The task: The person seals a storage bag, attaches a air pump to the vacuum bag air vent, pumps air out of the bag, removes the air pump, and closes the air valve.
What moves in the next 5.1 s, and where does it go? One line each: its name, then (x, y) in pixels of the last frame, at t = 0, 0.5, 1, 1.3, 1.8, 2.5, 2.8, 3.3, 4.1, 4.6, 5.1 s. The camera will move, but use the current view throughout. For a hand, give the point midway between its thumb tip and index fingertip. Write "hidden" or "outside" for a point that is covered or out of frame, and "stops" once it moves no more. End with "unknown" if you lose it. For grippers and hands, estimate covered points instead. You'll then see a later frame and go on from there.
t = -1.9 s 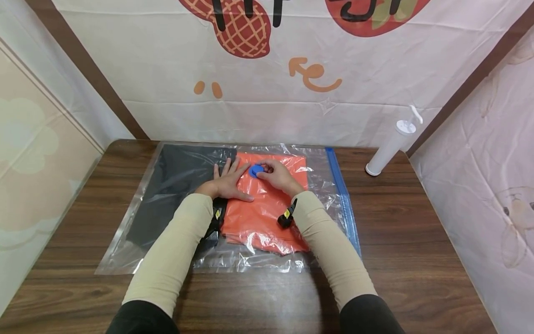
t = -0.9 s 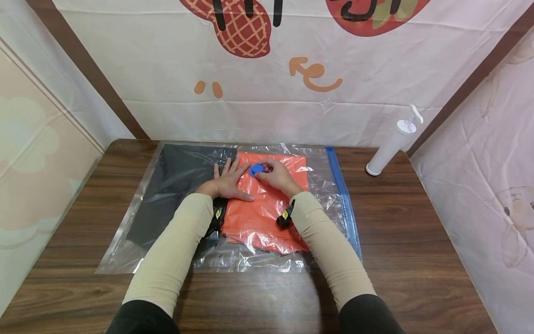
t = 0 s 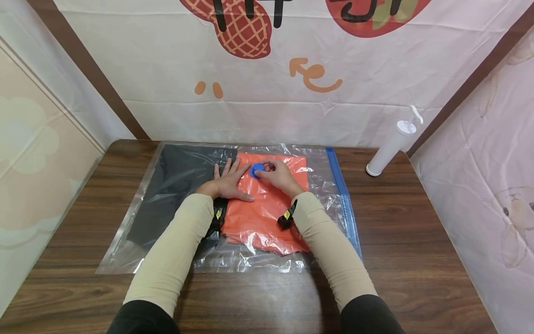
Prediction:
blue valve cap: (259, 168) (266, 156) (296, 165) (327, 172) (365, 190) (366, 196) stops
white hand air pump: (390, 148) (390, 148) (390, 148) (390, 148) (390, 148) (390, 148) (390, 148) (390, 148) (390, 148) (388, 148) (370, 135)
right hand: (246, 168) (255, 158) (285, 167) (314, 173) (352, 193) (354, 198) (353, 198) (355, 193) (387, 143) (371, 140) (354, 125)

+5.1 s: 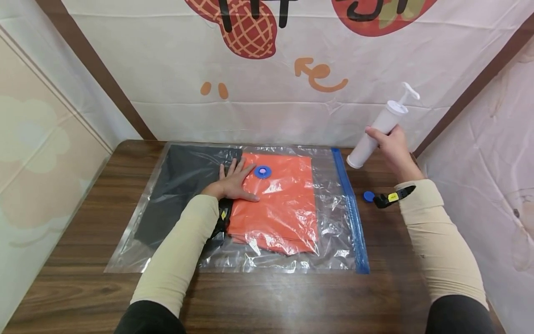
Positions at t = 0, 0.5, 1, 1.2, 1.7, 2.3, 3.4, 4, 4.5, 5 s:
white hand air pump: (376, 135) (317, 129) (272, 140) (267, 144) stops
right hand: (359, 125) (301, 121) (256, 131) (251, 134) (246, 138) (248, 138) (255, 123) stops

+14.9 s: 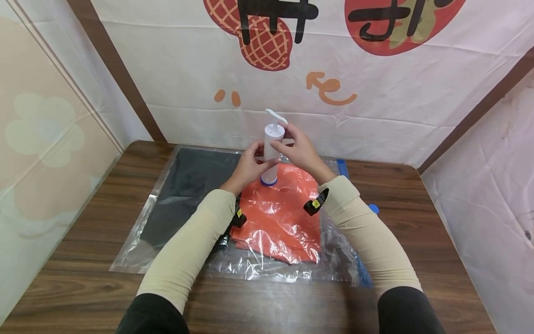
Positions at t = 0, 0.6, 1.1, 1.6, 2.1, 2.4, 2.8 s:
right hand: (262, 133) (263, 138) (263, 119) (259, 125) (260, 122) (263, 104) (268, 61)

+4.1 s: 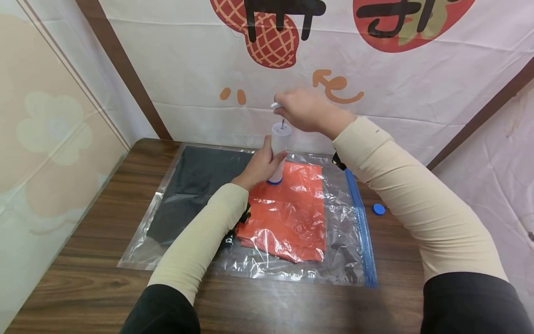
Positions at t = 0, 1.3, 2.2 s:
right hand: (268, 112) (273, 92) (280, 40)

